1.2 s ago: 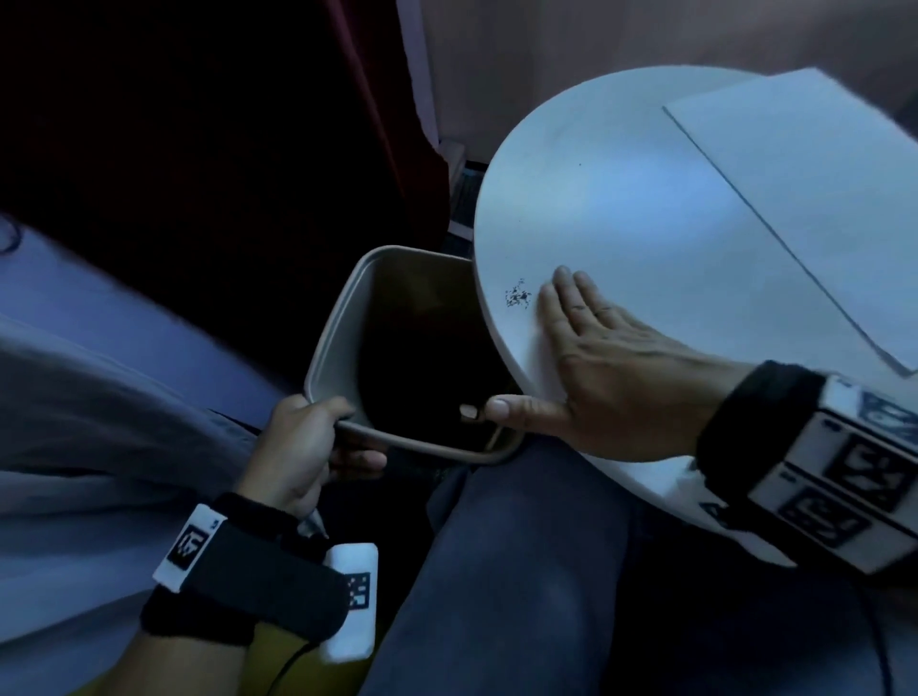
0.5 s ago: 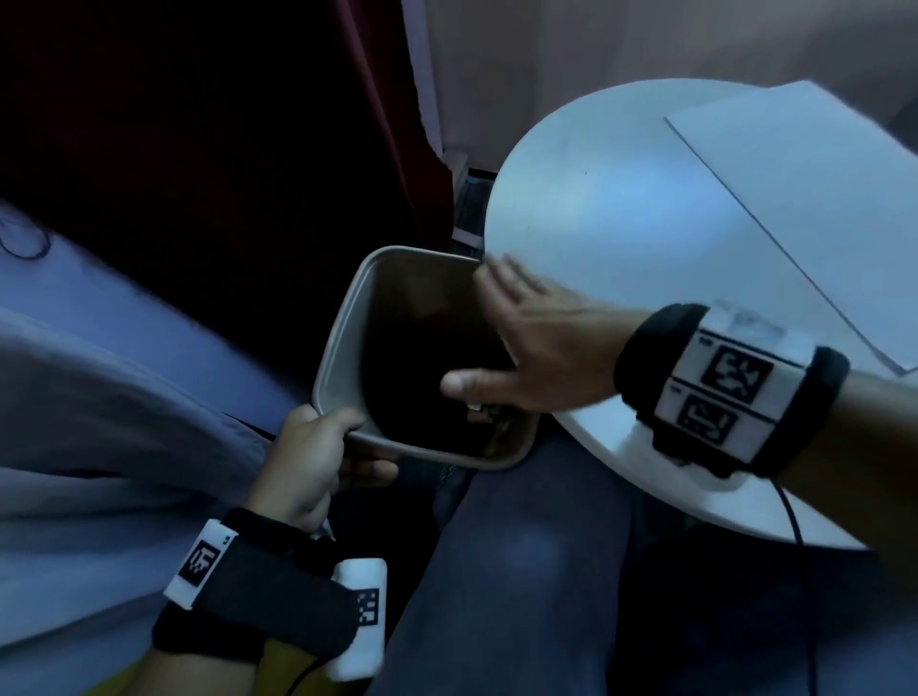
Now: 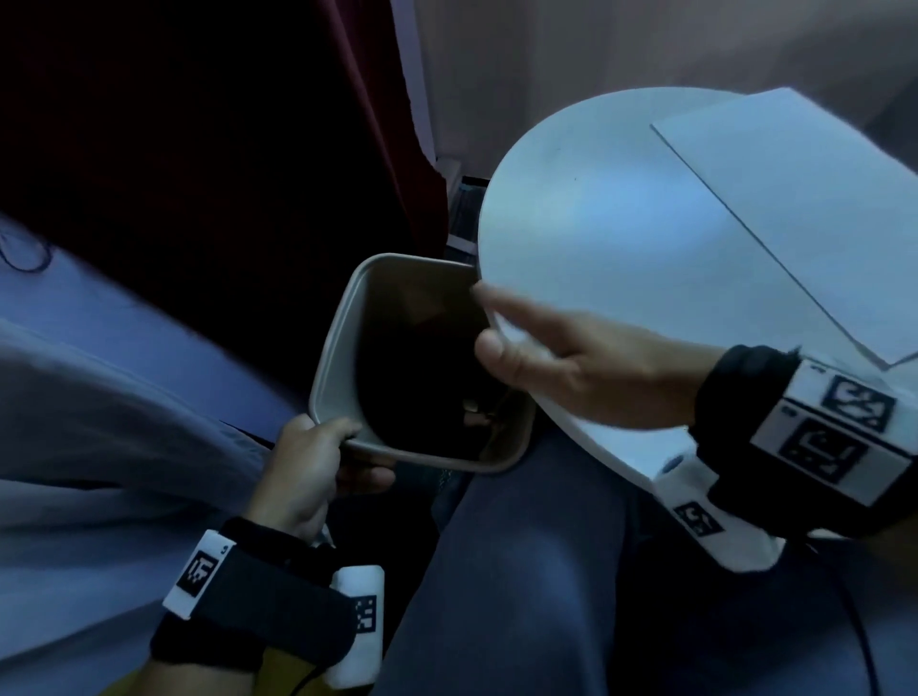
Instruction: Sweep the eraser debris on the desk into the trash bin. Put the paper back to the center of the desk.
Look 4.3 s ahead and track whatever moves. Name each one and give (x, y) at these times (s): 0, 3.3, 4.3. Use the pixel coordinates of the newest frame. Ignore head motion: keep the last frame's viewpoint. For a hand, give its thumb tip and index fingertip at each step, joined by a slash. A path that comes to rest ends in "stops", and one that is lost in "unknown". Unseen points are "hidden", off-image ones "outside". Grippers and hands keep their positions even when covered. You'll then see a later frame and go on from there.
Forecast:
beige trash bin: (420, 364) (460, 372) (460, 372)
white sheet of paper: (809, 212) outside (891, 222)
left hand: (351, 421)/(355, 421) (844, 354)/(817, 311) (785, 337)/(734, 324)
right hand: (484, 352)/(484, 302) outside outside

